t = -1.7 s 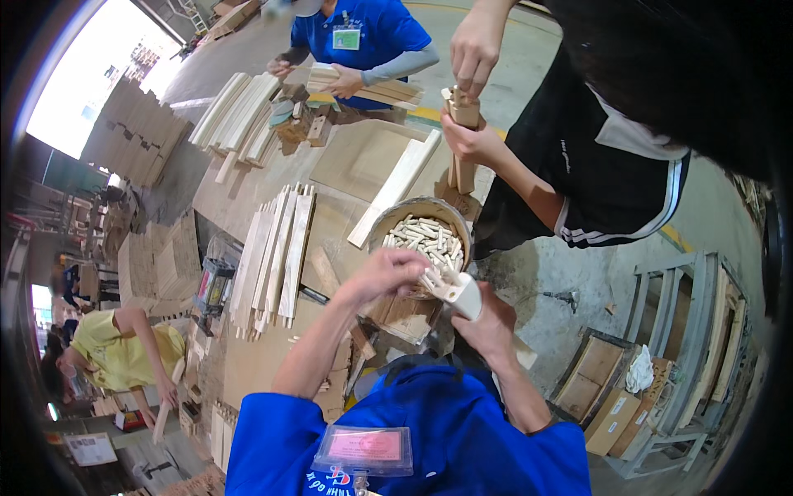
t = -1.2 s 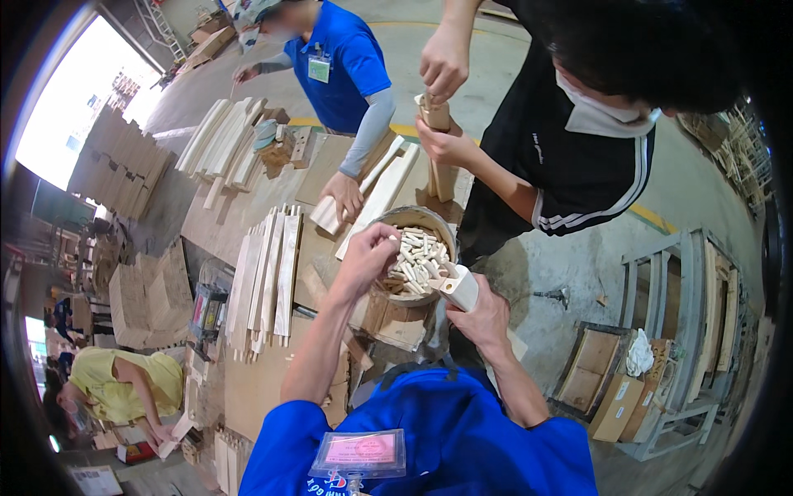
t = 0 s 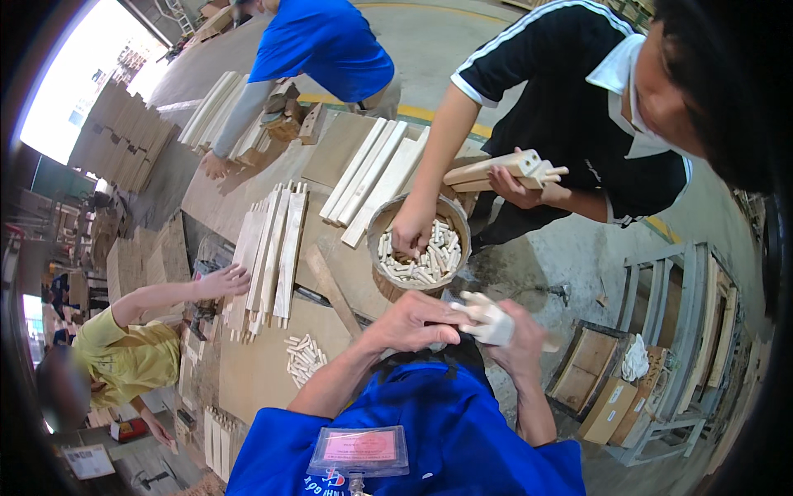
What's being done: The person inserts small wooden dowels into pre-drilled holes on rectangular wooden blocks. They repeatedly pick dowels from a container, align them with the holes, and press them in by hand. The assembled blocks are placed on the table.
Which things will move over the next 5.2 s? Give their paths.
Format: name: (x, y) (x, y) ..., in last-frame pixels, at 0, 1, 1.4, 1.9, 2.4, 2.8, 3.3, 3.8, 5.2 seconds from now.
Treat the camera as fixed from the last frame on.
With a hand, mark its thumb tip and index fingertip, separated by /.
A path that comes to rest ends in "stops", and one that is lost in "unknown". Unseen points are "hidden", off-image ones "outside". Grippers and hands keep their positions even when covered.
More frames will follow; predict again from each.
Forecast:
pair of drilled wooden blocks: (498, 326) (502, 310) (497, 313) (512, 317) (518, 311) (505, 306) (505, 308) (504, 312) (493, 307)
small wooden dowel: hidden (463, 318) (457, 335) (466, 330) hidden hidden hidden hidden hidden
left hand: (454, 330)/(460, 320) (448, 321)/(457, 313) (443, 340)/(448, 331) (456, 338)/(454, 334) (460, 326)/(459, 323) (436, 258)/(437, 252) (449, 335)/(450, 333) (434, 331)/(431, 331) (407, 243)/(410, 237)
right hand: (482, 328)/(501, 302) (548, 301)/(535, 295) (539, 296)/(525, 291) (548, 300)/(536, 296) (555, 292)/(545, 292) (548, 289)/(539, 288) (541, 282)/(529, 277) (542, 293)/(530, 285) (535, 291)/(518, 285)

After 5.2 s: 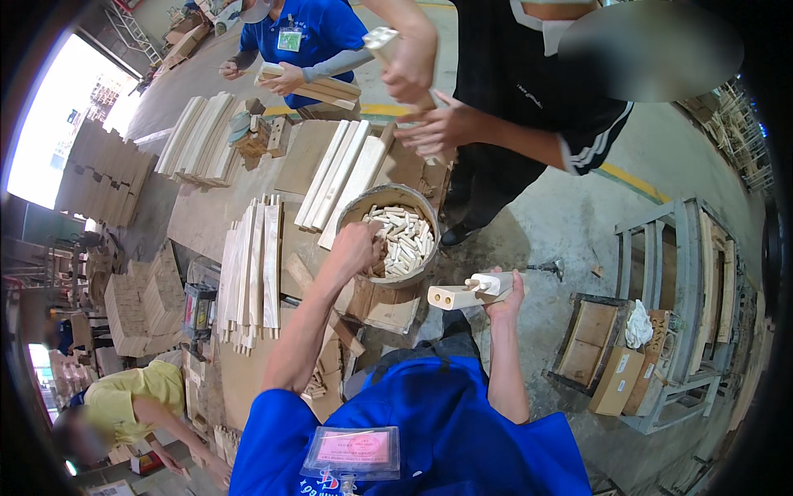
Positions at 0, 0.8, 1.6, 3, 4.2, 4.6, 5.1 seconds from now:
pair of drilled wooden blocks: (477, 291) (470, 293) (469, 276) (480, 294) (264, 220) (281, 224) (243, 256)
left hand: (377, 239)/(379, 233) (400, 310)/(403, 311) (398, 245)/(399, 240) (391, 344)/(387, 336) (283, 341)/(267, 330) (254, 322)/(255, 306) (259, 301)/(234, 283)
right hand: (518, 269)/(500, 266) (513, 266)/(501, 265) (514, 255)/(503, 255) (513, 265)/(503, 265) (264, 265)/(268, 231) (261, 217)/(262, 211) (282, 298)/(288, 266)

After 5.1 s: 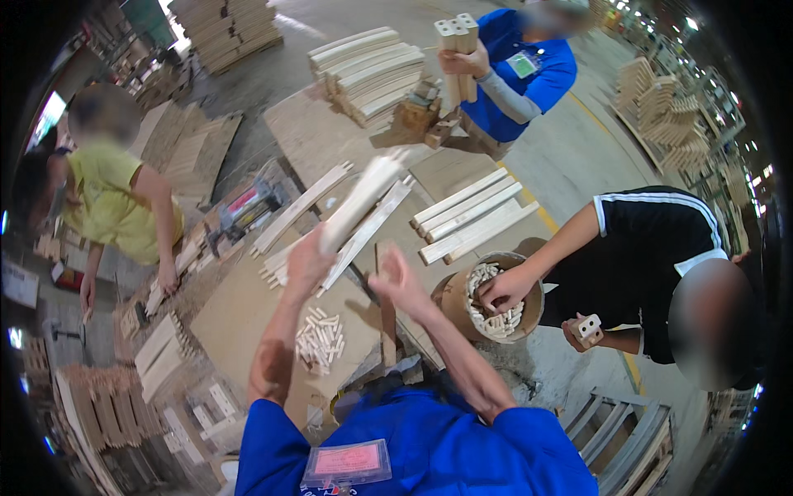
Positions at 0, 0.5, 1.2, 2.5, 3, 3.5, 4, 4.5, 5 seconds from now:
pair of drilled wooden blocks: (357, 207) (314, 216) (314, 216) (314, 216) (314, 216) hidden hidden hidden hidden
pair of drilled wooden blocks: (465, 201) (465, 201) (456, 200) (548, 390) (507, 374) (512, 367) (523, 367) (512, 371) (489, 370)
small wooden dowel: hidden hidden hidden hidden hidden hidden hidden (496, 323) (480, 342)
left hand: (338, 257)/(324, 222) (406, 239)/(414, 198) (404, 227)/(418, 187) (493, 286)/(492, 280) (501, 346)/(503, 341) (496, 342)/(502, 336) (495, 293)/(497, 289) (499, 327)/(504, 320) (472, 350)/(461, 343)
right hand: (374, 276)/(390, 250) (422, 359)/(430, 339) (428, 368)/(441, 334) (508, 401)/(533, 374) (480, 390)/(496, 358) (478, 386)/(498, 356) (490, 384)/(511, 361) (479, 388)/(500, 362) (465, 390)/(484, 361)

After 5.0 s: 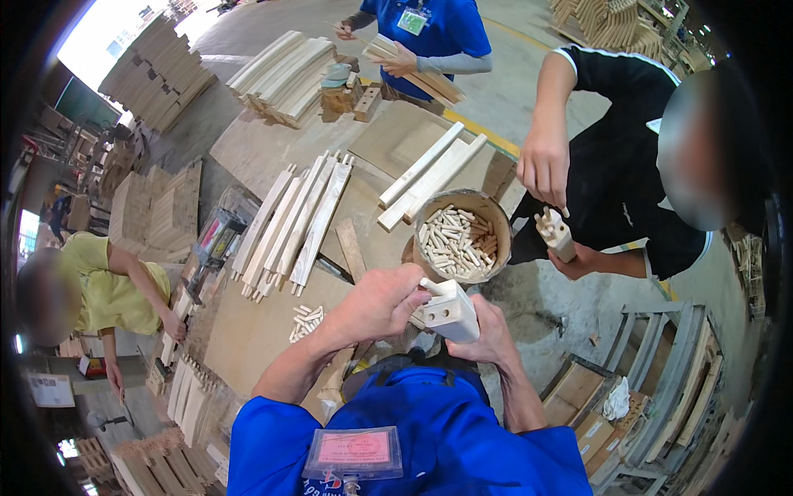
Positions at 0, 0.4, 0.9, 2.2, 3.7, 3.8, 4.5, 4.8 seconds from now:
pair of drilled wooden blocks: (454, 314) (461, 307) (472, 302) (499, 319) (482, 320) (493, 320) (491, 313) (450, 308)
small wooden dowel: (431, 286) (443, 272) hidden hidden hidden hidden hidden hidden
small wooden dowel: hidden hidden hidden hidden hidden hidden (457, 259) (412, 292)
left hand: (425, 297)/(411, 294) (442, 287)/(438, 275) (369, 277)/(346, 258) (461, 244)/(458, 240) (478, 294)/(488, 279) (486, 258)/(494, 244) (452, 260)/(457, 256) (411, 298)/(408, 288)
right hand: (449, 344)/(460, 307) (458, 336)/(467, 301) (462, 329)/(464, 289) (487, 346)/(498, 314) (479, 352)/(485, 324) (484, 346)/(491, 318) (472, 330)/(483, 295) (441, 332)/(449, 295)

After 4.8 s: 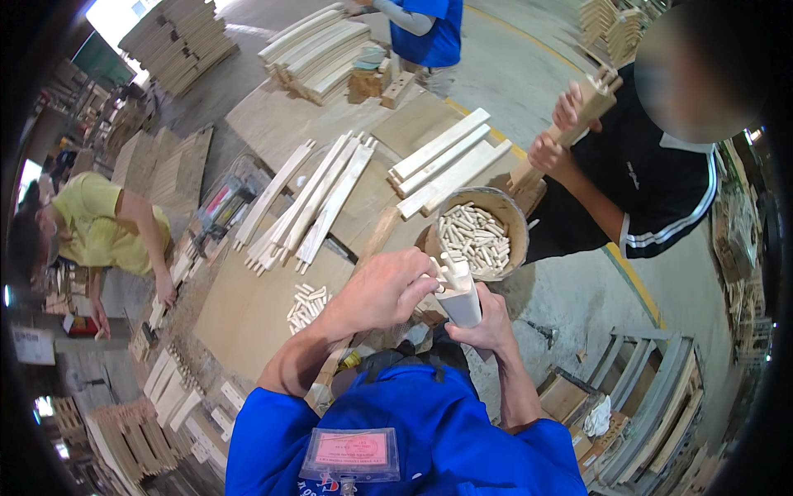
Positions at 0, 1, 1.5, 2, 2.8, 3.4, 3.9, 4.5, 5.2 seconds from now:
pair of drilled wooden blocks: (461, 303) (446, 282) (437, 264) (428, 279) (455, 312) (512, 330) (502, 306) (491, 304) (482, 313)
long flat brown wooden stick: (372, 252) (369, 247) (345, 254) (349, 268) (373, 259) stops
left hand: (434, 286)/(431, 277) (369, 278)/(358, 260) (340, 290)/(330, 266) (310, 296)/(311, 260) (451, 332)/(446, 281) (477, 239)/(475, 229) (464, 234)/(460, 230) (492, 272)/(492, 269) (486, 286)/(482, 283)
right hand: (449, 325)/(462, 290) (410, 301)/(425, 266) (405, 284)/(421, 246) (400, 286)/(414, 252) (502, 326)/(482, 315) (487, 340)/(512, 305) (486, 322)/(501, 285) (479, 322)/(492, 284) (475, 331)/(486, 292)

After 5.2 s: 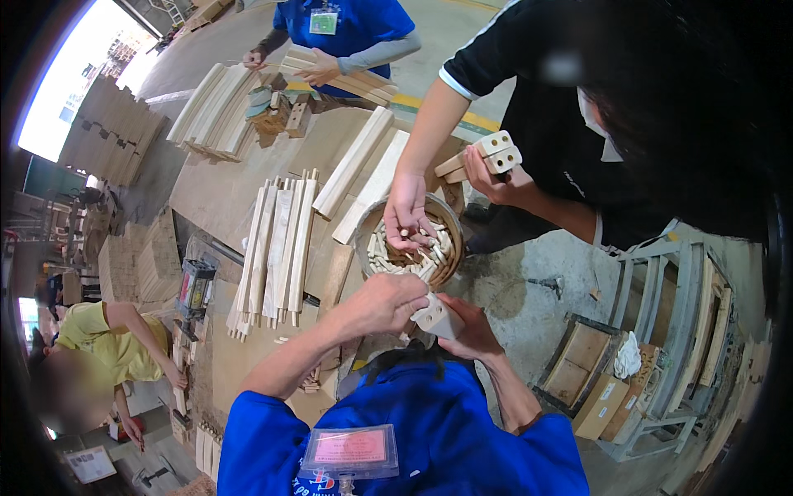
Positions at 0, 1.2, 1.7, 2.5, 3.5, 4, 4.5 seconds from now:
pair of drilled wooden blocks: (441, 319) (447, 298) (447, 302) (433, 313) (465, 301) (447, 303) (436, 309)
left hand: (423, 302)/(419, 299) (392, 265)/(393, 254) (403, 297)/(407, 291) (399, 304)/(395, 304) (418, 231)/(418, 227) (420, 293)/(423, 288) (414, 294)/(415, 294)
right hand: (441, 338)/(438, 297) (442, 325)/(440, 286) (446, 327)/(442, 283) (440, 330)/(437, 285) (462, 318)/(464, 281) (444, 318)/(452, 280) (434, 323)/(440, 284)

